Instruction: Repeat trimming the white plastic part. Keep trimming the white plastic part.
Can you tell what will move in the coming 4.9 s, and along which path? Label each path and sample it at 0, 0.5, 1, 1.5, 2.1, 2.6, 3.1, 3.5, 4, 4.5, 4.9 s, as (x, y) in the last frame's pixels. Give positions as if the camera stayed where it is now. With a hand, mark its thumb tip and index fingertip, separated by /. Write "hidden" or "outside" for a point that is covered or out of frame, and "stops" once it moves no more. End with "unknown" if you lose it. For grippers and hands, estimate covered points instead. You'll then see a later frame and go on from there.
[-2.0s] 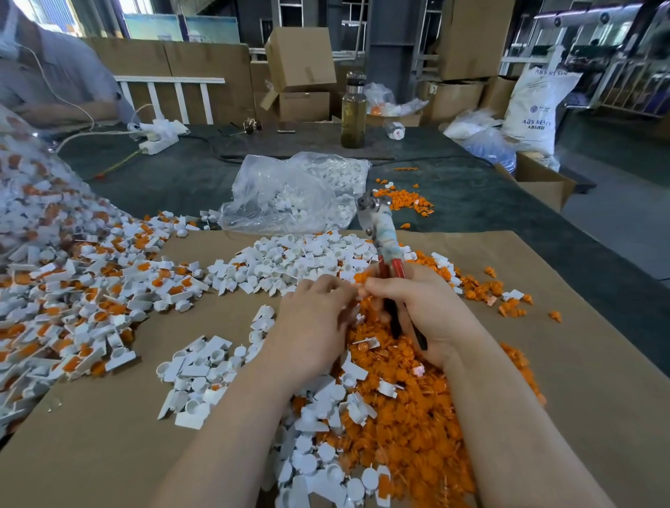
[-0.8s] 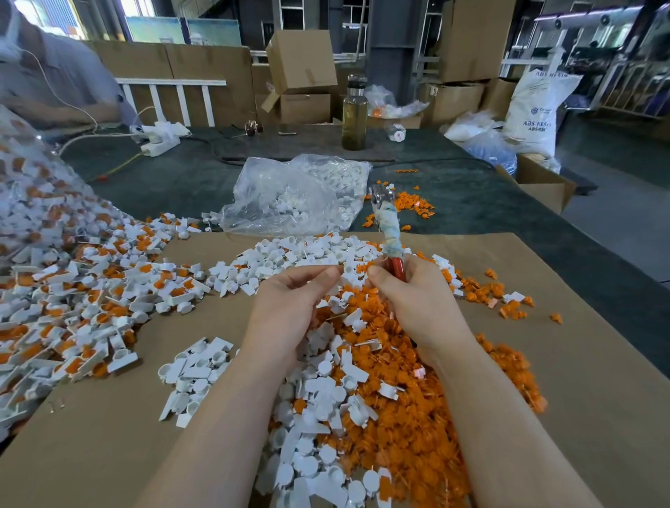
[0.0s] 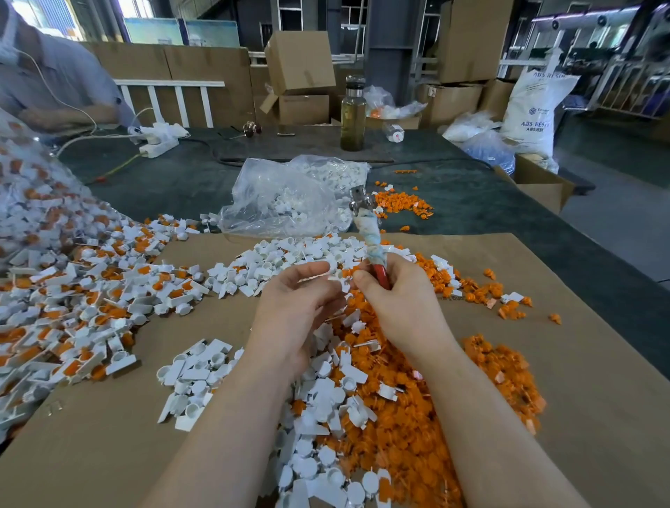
red-handled pliers wrapped in tape: (373, 242) (368, 241) (363, 242) (357, 247) (362, 275) (358, 280) (351, 282) (347, 282) (400, 254) (370, 276) (373, 286)
small white plastic part: (331, 274) (338, 271) (342, 269) (336, 271) (307, 254) (304, 253) (301, 253) (298, 252) hidden hidden hidden
small orange plastic insert: (350, 272) (348, 266) (351, 265) (342, 273) (316, 253) (313, 252) (309, 251) (305, 250) hidden hidden hidden
left hand: (342, 287)/(331, 267) (339, 276)/(331, 273) (347, 267)/(347, 267) (341, 264)/(334, 269) (313, 256)/(309, 258) (311, 254)/(307, 255) (306, 255)/(302, 257) (304, 255)/(300, 257) unknown
right hand: (355, 265)/(357, 275) (355, 265)/(361, 268) (353, 266)/(361, 263) (354, 278)/(356, 284) (355, 317)/(364, 307) (355, 325)/(356, 314) (366, 322)/(353, 323) (349, 315)/(350, 319) (395, 279)/(398, 293) (373, 292)/(384, 306) (370, 319)/(379, 315)

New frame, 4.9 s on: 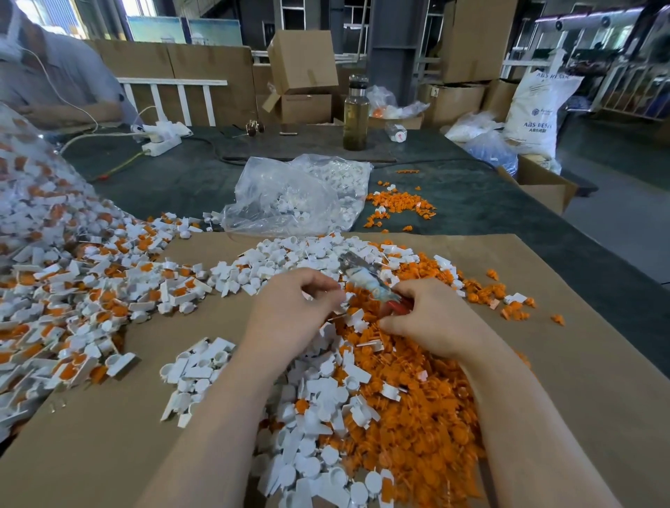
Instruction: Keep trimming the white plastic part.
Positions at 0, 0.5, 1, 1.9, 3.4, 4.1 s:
red-handled pliers wrapped in tape: (376, 286) (383, 272) (385, 260) (371, 251) (373, 244) (364, 248)
small white plastic part: hidden hidden hidden (339, 291) (347, 269) (348, 271)
small orange plastic insert: hidden hidden hidden (366, 279) (357, 267) (356, 271)
left hand: (346, 288)/(344, 290) (357, 306)/(354, 305) (320, 293)/(320, 292) (345, 285)/(344, 288) (350, 274)/(352, 272) (355, 269)/(351, 273)
right hand: (373, 319)/(383, 315) (377, 293)/(394, 305) (371, 283)/(386, 295) (365, 278)/(368, 267) (357, 271)/(367, 259) (361, 276)/(359, 258)

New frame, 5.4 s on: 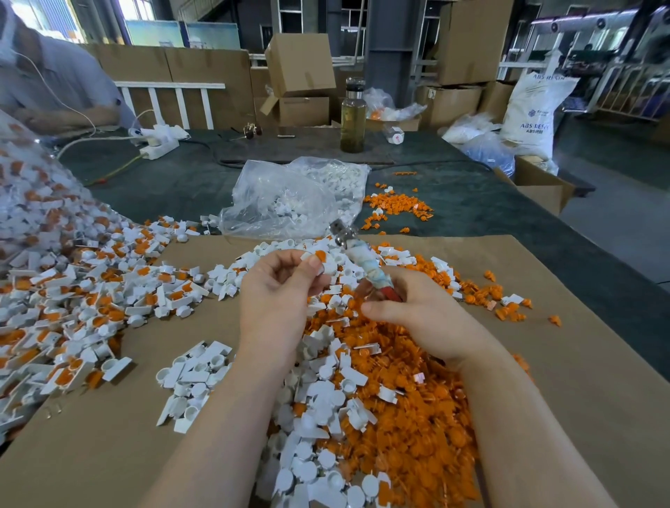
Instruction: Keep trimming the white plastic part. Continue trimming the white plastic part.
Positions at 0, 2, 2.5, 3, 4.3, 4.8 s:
red-handled pliers wrapped in tape: (368, 266) (384, 273) (368, 294) (376, 268) (367, 279) (360, 289)
right hand: (359, 306)/(357, 297) (390, 296)/(401, 309) (376, 311)/(384, 308) (372, 290)/(385, 297) (369, 298)/(381, 306) (360, 302)/(373, 300)

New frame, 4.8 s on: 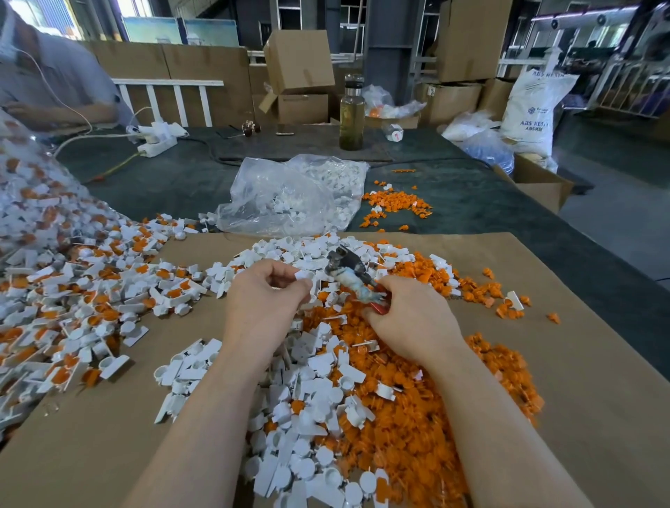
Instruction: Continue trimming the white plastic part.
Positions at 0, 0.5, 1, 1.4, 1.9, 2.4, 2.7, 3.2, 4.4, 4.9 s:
red-handled pliers wrapped in tape: (358, 287) (374, 250) (372, 243) (367, 244) (368, 242) (357, 247) (366, 246) (360, 275) (376, 264) (393, 273)
small white plastic part: (303, 275) (328, 276) (334, 274) (335, 268) (339, 267) (336, 268) (329, 263) (309, 252) (204, 261) hidden
small orange plastic insert: hidden (361, 280) (346, 271) (347, 264) (349, 264) (344, 267) (337, 264) (318, 249) (198, 255) hidden
left hand: (308, 275)/(301, 274) (337, 284)/(328, 282) (344, 281)/(334, 279) (342, 276)/(337, 274) (345, 270)/(336, 268) (344, 268)/(335, 270) (332, 260)/(328, 266) (313, 252)/(314, 254) (203, 260)/(211, 258) unknown
right hand: (358, 300)/(371, 298) (361, 282)/(362, 281) (351, 269)/(357, 266) (350, 268)/(362, 262) (350, 267)/(361, 262) (352, 276)/(355, 273) (356, 286)/(360, 281) (351, 321)/(347, 299) (372, 294)/(373, 297) (394, 295)/(406, 305)

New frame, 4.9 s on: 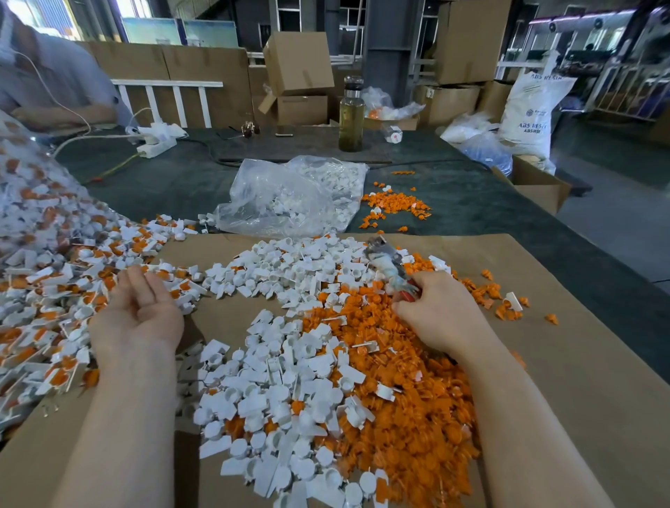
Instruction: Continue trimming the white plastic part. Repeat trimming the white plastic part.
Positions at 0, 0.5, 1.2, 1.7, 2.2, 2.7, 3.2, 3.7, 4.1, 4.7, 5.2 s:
red-handled pliers wrapped in tape: (393, 274) (367, 287) (371, 274) (396, 244) (391, 241) (385, 243) (377, 244) (374, 244) (373, 244) (360, 249) (358, 274)
small white plastic part: hidden hidden hidden (305, 274) (330, 275) (325, 272) (337, 266) (342, 264) (346, 268) (335, 269) (310, 254)
small orange plastic insert: hidden hidden hidden (369, 271) (363, 269) (355, 266) (352, 264) (353, 262) (354, 265) (343, 270) (319, 253)
right hand: (394, 296)/(406, 306) (365, 307)/(384, 307) (376, 291)/(383, 297) (373, 268)/(380, 279) (367, 265)/(371, 270) (360, 261)/(364, 265) (354, 266)/(366, 269) (352, 266)/(363, 266) (352, 269)/(363, 269) (351, 280)/(358, 281) (350, 318)/(347, 301)

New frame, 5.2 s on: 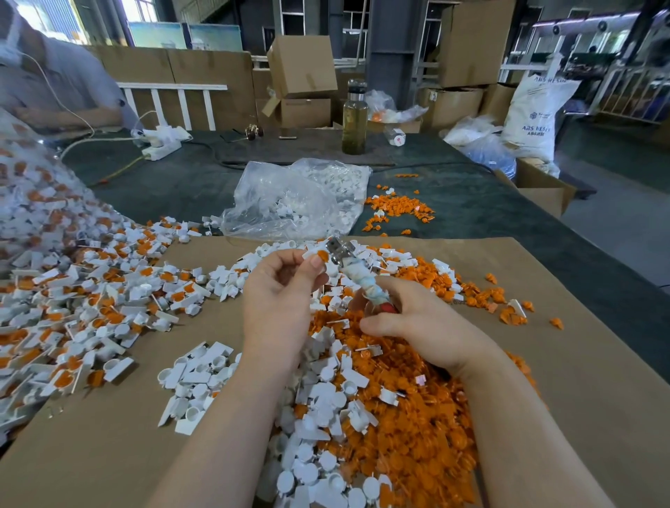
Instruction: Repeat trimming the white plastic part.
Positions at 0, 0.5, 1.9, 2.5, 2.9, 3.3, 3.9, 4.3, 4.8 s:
red-handled pliers wrapped in tape: (361, 278) (354, 285) (369, 288) (365, 297) (387, 257) (394, 243) (388, 245) (384, 248) (380, 249)
small white plastic part: hidden hidden hidden hidden (310, 272) (322, 270) (333, 269) (344, 267) (349, 270)
small orange plastic insert: hidden hidden hidden hidden (375, 284) (373, 272) (362, 267) stops
left hand: (316, 256)/(316, 257) (311, 253)/(313, 256) (182, 246)/(192, 244) (275, 323)/(282, 318) (305, 276)/(312, 262) (320, 260)/(333, 272) (336, 274)/(330, 270) (351, 273)/(347, 272) (352, 272)/(352, 269)
right hand: (354, 321)/(350, 304) (354, 326)/(343, 319) (371, 306)/(383, 307) (368, 314)/(379, 313) (380, 279)/(385, 281) (380, 270)/(381, 268) (364, 266)/(374, 271) (362, 265)/(373, 264) (358, 271)/(371, 271)

